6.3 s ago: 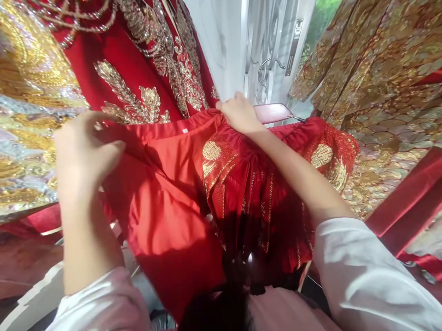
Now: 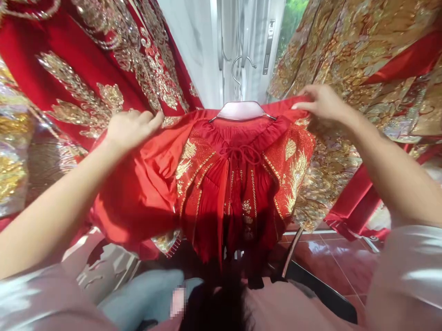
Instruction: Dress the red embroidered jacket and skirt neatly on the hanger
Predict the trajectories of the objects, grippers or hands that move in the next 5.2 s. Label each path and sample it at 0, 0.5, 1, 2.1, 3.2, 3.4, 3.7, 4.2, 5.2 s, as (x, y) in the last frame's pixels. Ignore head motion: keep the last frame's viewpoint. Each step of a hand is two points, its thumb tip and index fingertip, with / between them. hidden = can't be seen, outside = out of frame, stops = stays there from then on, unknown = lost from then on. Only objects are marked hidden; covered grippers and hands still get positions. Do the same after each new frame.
red jacket with gold embroidery: (152, 175) (163, 170) (163, 170) (220, 170) (222, 171) (220, 173) (220, 171) (214, 176) (218, 167)
left hand: (151, 116)/(155, 108) (163, 106)/(165, 100) (154, 123)/(160, 111) (201, 141)/(193, 127) (200, 142)/(192, 140) (200, 141)/(191, 142) (200, 142)/(191, 140) (206, 131)/(199, 125) unknown

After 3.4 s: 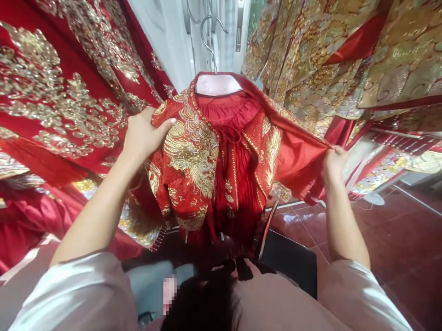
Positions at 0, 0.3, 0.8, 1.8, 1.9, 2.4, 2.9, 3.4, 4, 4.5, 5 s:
red jacket with gold embroidery: (200, 156) (199, 153) (194, 159) (197, 151) (196, 146) (198, 151) (204, 158) (211, 154) (210, 153) (211, 151) (212, 149)
left hand: (173, 121)/(163, 123) (174, 122)/(162, 120) (179, 109)/(169, 103) unknown
right hand: (321, 154)/(317, 155) (300, 181)/(296, 182) (263, 142)/(268, 134) (291, 71)/(289, 77) (286, 73)/(282, 71) (243, 119)/(240, 110) (274, 110)/(272, 112) (286, 99)/(282, 92) (239, 86)/(240, 90) (244, 85)/(247, 99) (259, 115)/(268, 105)

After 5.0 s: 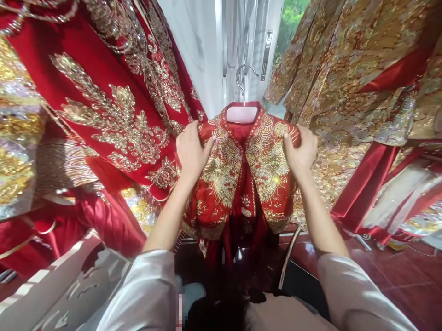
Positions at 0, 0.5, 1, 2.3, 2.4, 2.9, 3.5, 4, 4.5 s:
red jacket with gold embroidery: (236, 170) (238, 173) (242, 173) (244, 159) (243, 161) (242, 166) stops
left hand: (214, 143)/(201, 129) (217, 205)/(213, 194) (241, 244)/(244, 243) (216, 234)/(213, 237) (219, 236)/(217, 238) (230, 247)/(228, 246) (243, 240)/(238, 242) (245, 240)/(240, 240) unknown
right hand: (285, 141)/(293, 132) (271, 204)/(274, 190) (249, 232)/(245, 236) (257, 239)/(258, 237) (255, 241)/(255, 238) (248, 244)/(251, 243) stops

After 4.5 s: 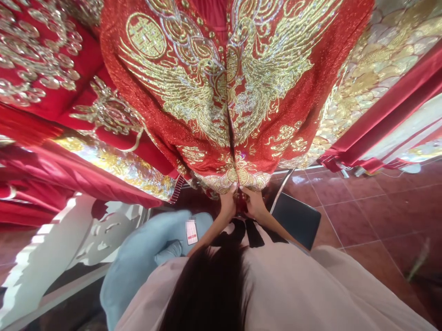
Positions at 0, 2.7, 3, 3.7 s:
red jacket with gold embroidery: (231, 92) (227, 100) (229, 94) (222, 96)
right hand: (240, 188)/(245, 186) (244, 25)/(239, 51) outside (348, 1)/(315, 26)

